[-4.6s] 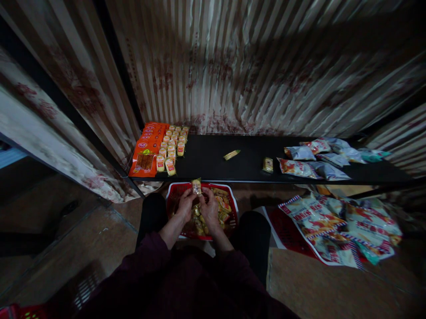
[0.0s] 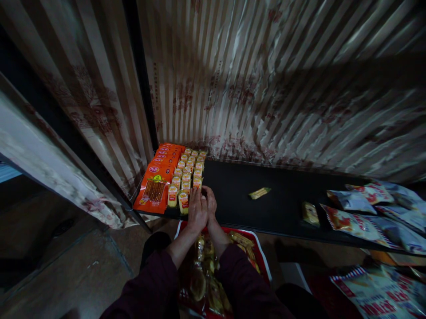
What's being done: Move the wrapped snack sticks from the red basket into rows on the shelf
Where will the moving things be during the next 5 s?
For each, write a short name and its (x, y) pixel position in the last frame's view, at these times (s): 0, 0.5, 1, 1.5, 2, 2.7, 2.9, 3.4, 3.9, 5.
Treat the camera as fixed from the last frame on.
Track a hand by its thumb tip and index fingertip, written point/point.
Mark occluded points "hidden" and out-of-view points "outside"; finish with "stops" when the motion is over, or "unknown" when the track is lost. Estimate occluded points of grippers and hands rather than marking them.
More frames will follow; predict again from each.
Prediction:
left hand: (202, 198)/(200, 189) (201, 204)/(203, 193) (191, 206)/(186, 190) (190, 201)/(189, 185) (191, 196)/(187, 180) (188, 194)/(186, 181) (188, 194)/(186, 181) (190, 195)/(186, 180) (194, 195)/(195, 181) (198, 202)/(201, 192)
right hand: (202, 195)/(201, 188) (204, 195)/(204, 188) (201, 194)/(201, 186) (199, 191)/(201, 182) (197, 189)/(200, 179) (196, 189)/(200, 179) (196, 189)/(200, 179) (197, 189)/(203, 179) (207, 182)/(207, 177) (207, 191)/(206, 185)

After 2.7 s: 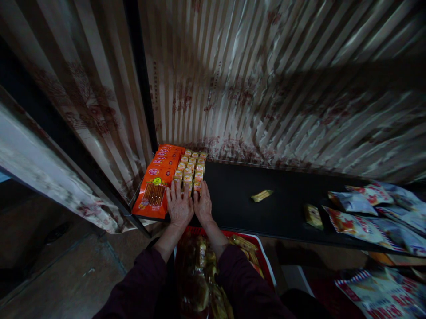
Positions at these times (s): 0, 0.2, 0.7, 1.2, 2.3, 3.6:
left hand: (190, 198)/(188, 184) (190, 198)/(188, 184) (192, 198)/(188, 183) (196, 198)/(197, 184) (201, 206)/(203, 195) (210, 318)/(214, 296)
right hand: (197, 192)/(201, 181) (197, 192)/(201, 181) (199, 192)/(205, 181) (209, 184)/(209, 179) (210, 195)/(208, 188) (206, 278)/(199, 274)

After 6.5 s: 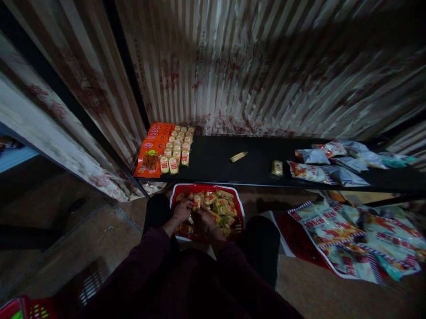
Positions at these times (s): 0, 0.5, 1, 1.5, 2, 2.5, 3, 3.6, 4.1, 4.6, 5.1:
yellow wrapped snack with red label: (196, 204) (197, 200) (200, 193) (201, 189) (199, 191) (199, 190) (199, 191) (199, 190) (200, 190) (200, 192) (201, 194)
left hand: (188, 210)/(193, 206) (191, 205)/(194, 198) (196, 199)/(197, 194) (200, 195)/(199, 192) unknown

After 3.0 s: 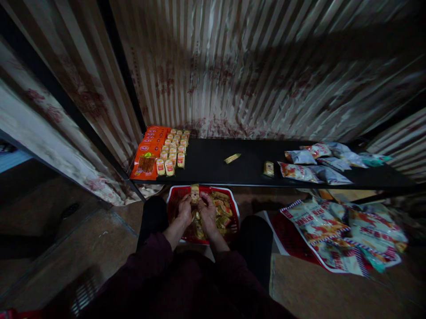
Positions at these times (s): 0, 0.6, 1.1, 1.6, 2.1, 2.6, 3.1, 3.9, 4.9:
yellow wrapped snack with red label: (195, 192) (195, 192) (196, 191) (196, 193) (197, 195) (198, 195) (197, 191) (187, 172) (181, 161)
left hand: (193, 196)/(193, 194) (193, 197)/(193, 197) (195, 199)/(193, 198) (196, 199)/(194, 199) (196, 200)/(194, 197) (197, 201)/(194, 197) (196, 199)/(194, 194) (185, 181)/(185, 174) (181, 172)/(183, 164)
right hand: (200, 199)/(200, 194) (199, 199)/(198, 193) (198, 200)/(198, 199) (202, 202)/(198, 197) (200, 202)/(200, 197) (199, 201)/(199, 197) (200, 199)/(199, 195) (190, 181)/(190, 176) (185, 169)/(185, 166)

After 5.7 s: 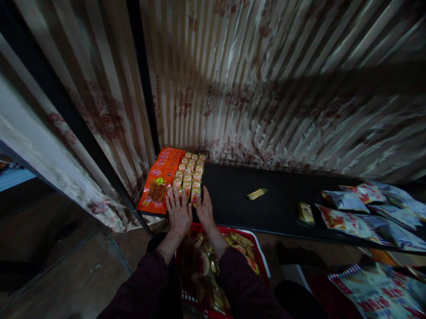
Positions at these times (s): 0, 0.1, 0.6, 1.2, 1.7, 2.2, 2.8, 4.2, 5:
left hand: (188, 204)/(184, 190) (187, 204)/(184, 190) (188, 205)/(186, 191) (190, 206)/(186, 191) (182, 198)/(178, 185) (169, 180)/(166, 171) (156, 176)/(154, 169) (162, 170)/(162, 166) (163, 170)/(162, 165)
right hand: (199, 195)/(203, 187) (198, 193)/(201, 186) (196, 193)/(199, 187) (196, 194)/(201, 187) (200, 194)/(204, 187) (181, 180)/(177, 172) (170, 169)/(165, 168) (168, 161)/(169, 161) (167, 158)/(170, 154)

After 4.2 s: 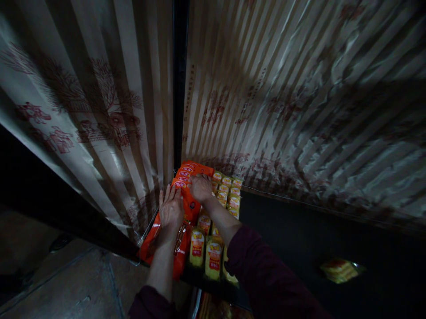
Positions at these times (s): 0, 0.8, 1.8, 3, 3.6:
left hand: (180, 198)/(181, 189) (182, 198)/(181, 188) (171, 198)/(174, 188) (216, 240)/(211, 217) (224, 210)/(218, 194)
right hand: (190, 184)/(190, 183) (189, 178)/(192, 171) (194, 189)/(193, 179) (241, 244)/(245, 228) (249, 214)/(246, 203)

